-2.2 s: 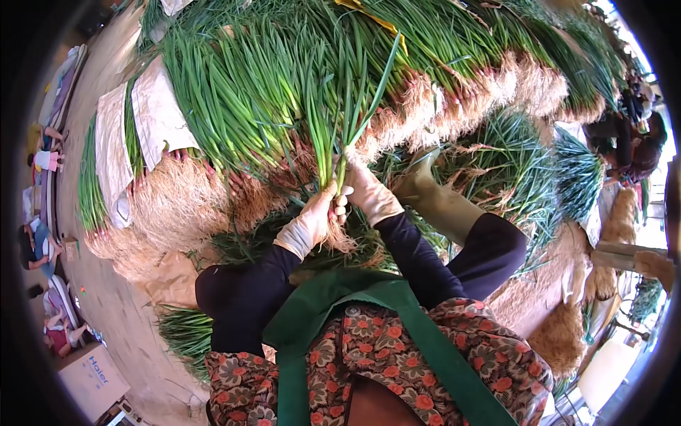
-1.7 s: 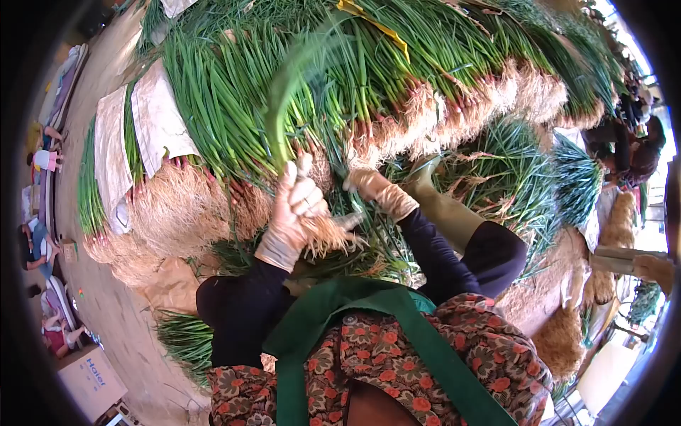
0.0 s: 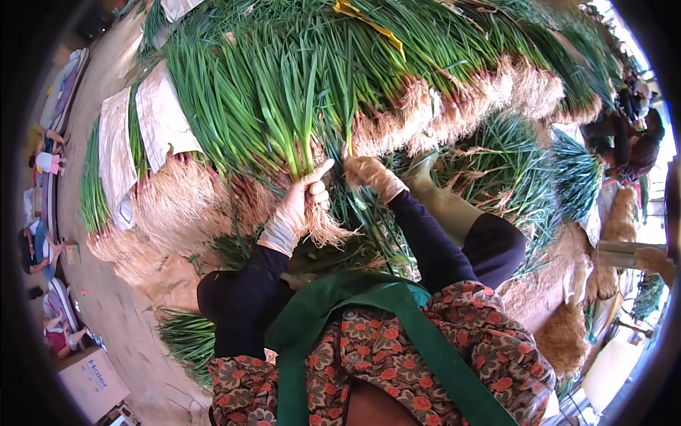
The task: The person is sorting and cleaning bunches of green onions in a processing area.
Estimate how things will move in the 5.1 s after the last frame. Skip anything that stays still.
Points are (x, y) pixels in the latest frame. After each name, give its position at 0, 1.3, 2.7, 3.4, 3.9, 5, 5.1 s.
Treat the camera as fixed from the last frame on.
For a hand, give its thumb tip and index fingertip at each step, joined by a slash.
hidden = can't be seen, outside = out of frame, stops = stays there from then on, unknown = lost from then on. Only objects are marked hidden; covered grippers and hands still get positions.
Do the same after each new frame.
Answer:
bunch of green onions: (298, 144) (283, 148) (278, 154) (290, 175) (203, 174) (235, 148) (229, 147)
handful of unsorted green onions: hidden hidden hidden hidden (366, 89) (373, 62) (357, 75)
thin green onion stalk: hidden hidden (397, 136) (345, 180) (483, 135) hidden hidden
left hand: (315, 175)/(333, 165) (298, 189)/(310, 172) (322, 181)/(328, 174) (340, 225)/(338, 217) (245, 186)/(246, 177) (268, 170)/(273, 164) (262, 169)/(267, 161)
right hand: (353, 165)/(347, 164) (334, 207)/(329, 207) (397, 187)/(385, 179) (352, 206)/(344, 204) (490, 166)/(500, 161) (382, 78)/(380, 66) (354, 105)/(353, 83)

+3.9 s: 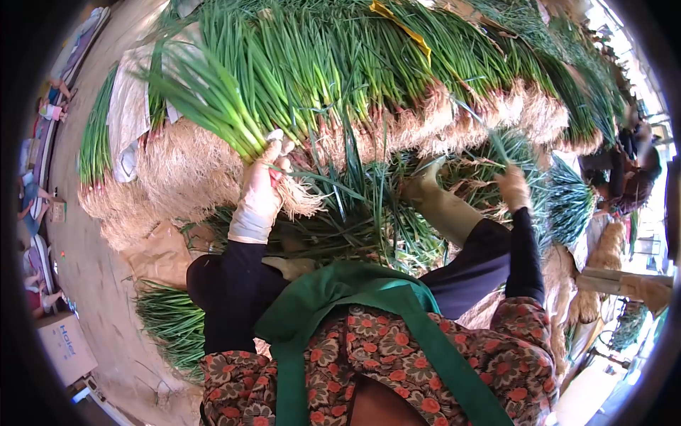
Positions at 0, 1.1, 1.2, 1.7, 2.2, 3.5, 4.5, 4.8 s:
bunch of green onions: (232, 126) (268, 109) (263, 106) (239, 125) (257, 143) (258, 147) (263, 144) (254, 142)
handful of unsorted green onions: (410, 77) (407, 60) (393, 67) (342, 99) (342, 99) (342, 99) hidden hidden
left hand: (275, 145)/(276, 138) (298, 136)/(302, 132) (293, 133)/(296, 128) (269, 146)/(283, 145) (304, 182)/(305, 180) (296, 178)/(302, 183) (303, 182)/(304, 190) (287, 174)/(290, 176)
right hand: (498, 173)/(507, 169) (413, 76)/(411, 66) (386, 94)/(387, 74) (394, 198)/(399, 187) (312, 202)/(309, 197) (302, 165)/(300, 143) (294, 155)/(298, 152) (305, 189)/(305, 191)

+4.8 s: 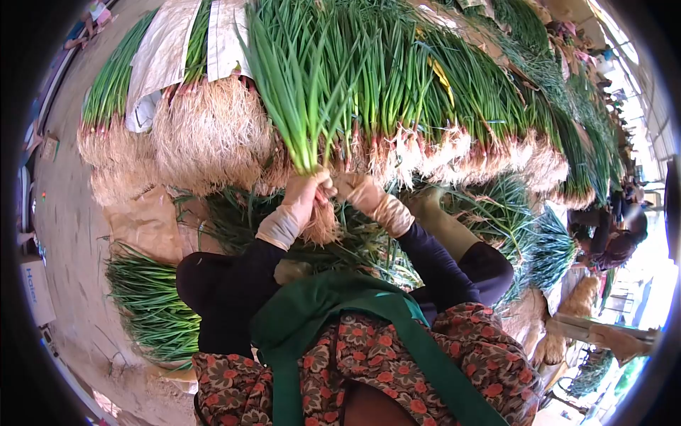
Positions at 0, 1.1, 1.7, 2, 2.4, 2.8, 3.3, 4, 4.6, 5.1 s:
bunch of green onions: (298, 128) (283, 118) (307, 131) (309, 131) (291, 110) (305, 127) (304, 124) (312, 131) stops
left hand: (324, 169)/(326, 172) (308, 156)/(309, 160) (330, 172)/(329, 182) (328, 174)/(330, 183) (305, 141)/(317, 140) (327, 162)/(334, 169) (323, 157)/(337, 158) (327, 168)/(328, 175) (333, 168)/(342, 171) (332, 175)/(332, 181)
right hand: (335, 189)/(332, 190) (334, 204)/(332, 203) (341, 180)/(339, 161) (331, 164)/(334, 170) (352, 198)/(348, 202) (344, 174)/(348, 169) (364, 158)/(368, 160) (335, 191)/(338, 193) (344, 219)/(341, 196) (340, 188)/(338, 193)

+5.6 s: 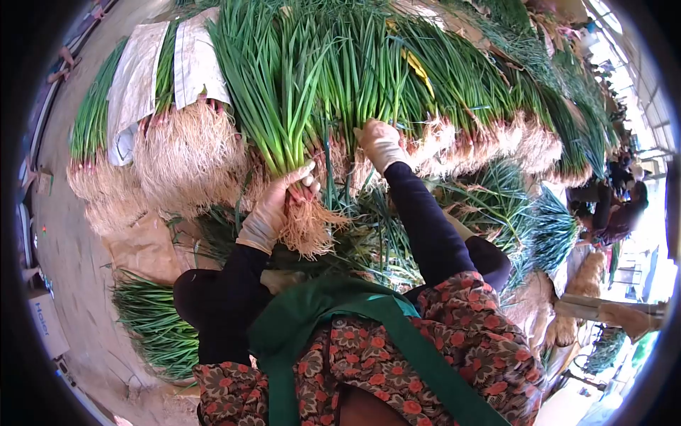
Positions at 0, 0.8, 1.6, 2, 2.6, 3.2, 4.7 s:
bunch of green onions: (282, 133) (292, 143) (284, 143) (296, 147) (295, 150) (291, 145) (300, 151)
left hand: (300, 167)/(315, 164) (315, 183)/(319, 194) (301, 177)/(315, 182) (320, 186)/(323, 201) (316, 191)/(327, 197) (317, 181)/(328, 181) (320, 186)/(330, 197)
right hand: (357, 130)/(369, 129) (319, 168)/(321, 170) (344, 201)/(340, 199) (329, 232)/(326, 219) (324, 186)/(318, 191) (330, 191)/(337, 182) (338, 152)/(327, 170)

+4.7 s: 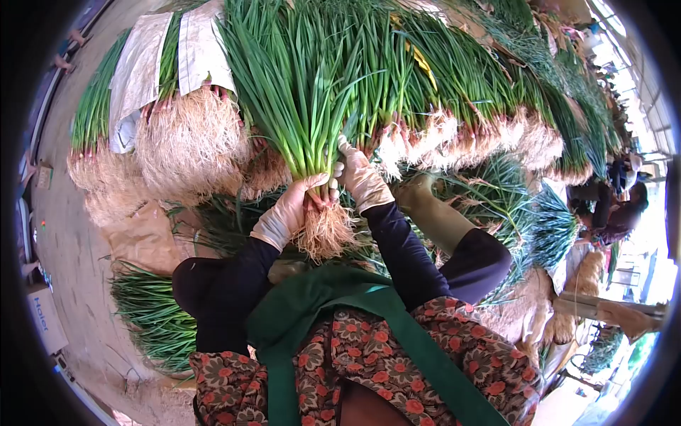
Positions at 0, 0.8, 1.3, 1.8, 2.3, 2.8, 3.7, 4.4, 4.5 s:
bunch of green onions: (304, 136) (291, 121) (300, 126) (309, 131) (303, 130) (312, 132) (304, 132) (293, 122) (297, 124)
left hand: (324, 172)/(334, 183) (305, 162)/(325, 162) (315, 169)/(329, 173) (326, 167)/(336, 175) (313, 163)/(334, 163) (330, 171)/(340, 178) (329, 170)/(337, 182) (306, 161)/(325, 161) (308, 164)/(326, 165)
right hand: (342, 139)/(331, 157) (357, 210)/(355, 200) (344, 180)/(350, 172) (368, 186)/(357, 189) (345, 170)/(345, 162) (353, 167)/(345, 178) (343, 162)/(338, 173) (355, 180)/(348, 173) (369, 149)/(368, 137)

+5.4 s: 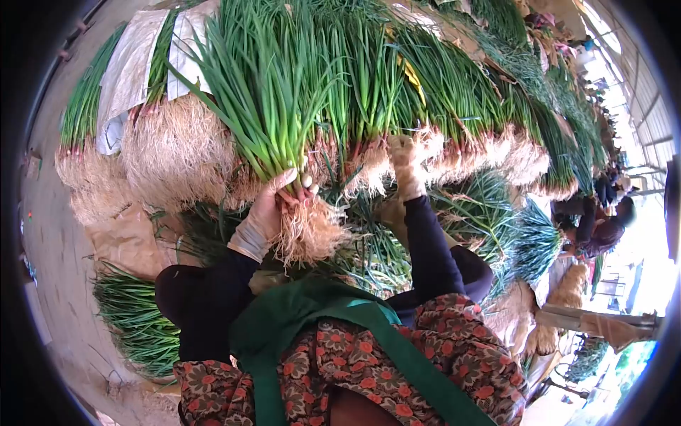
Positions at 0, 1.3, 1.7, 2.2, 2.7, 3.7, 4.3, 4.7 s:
bunch of green onions: (271, 130) (286, 139) (284, 140) (279, 134) (286, 147) (286, 137) (293, 144) (282, 140)
left hand: (290, 169)/(305, 169) (295, 180)/(307, 193) (291, 183)/(308, 189) (291, 172)/(309, 174) (309, 184)/(316, 200) (303, 177)/(325, 185) (305, 187)/(321, 194) (286, 179)/(310, 181)
right hand: (385, 158)/(379, 145) (324, 170)/(316, 173) (315, 178)/(308, 177) (345, 151)/(355, 151) (325, 172)/(324, 176) (354, 159)/(359, 158) (337, 168)/(313, 176) (336, 189)/(334, 185)

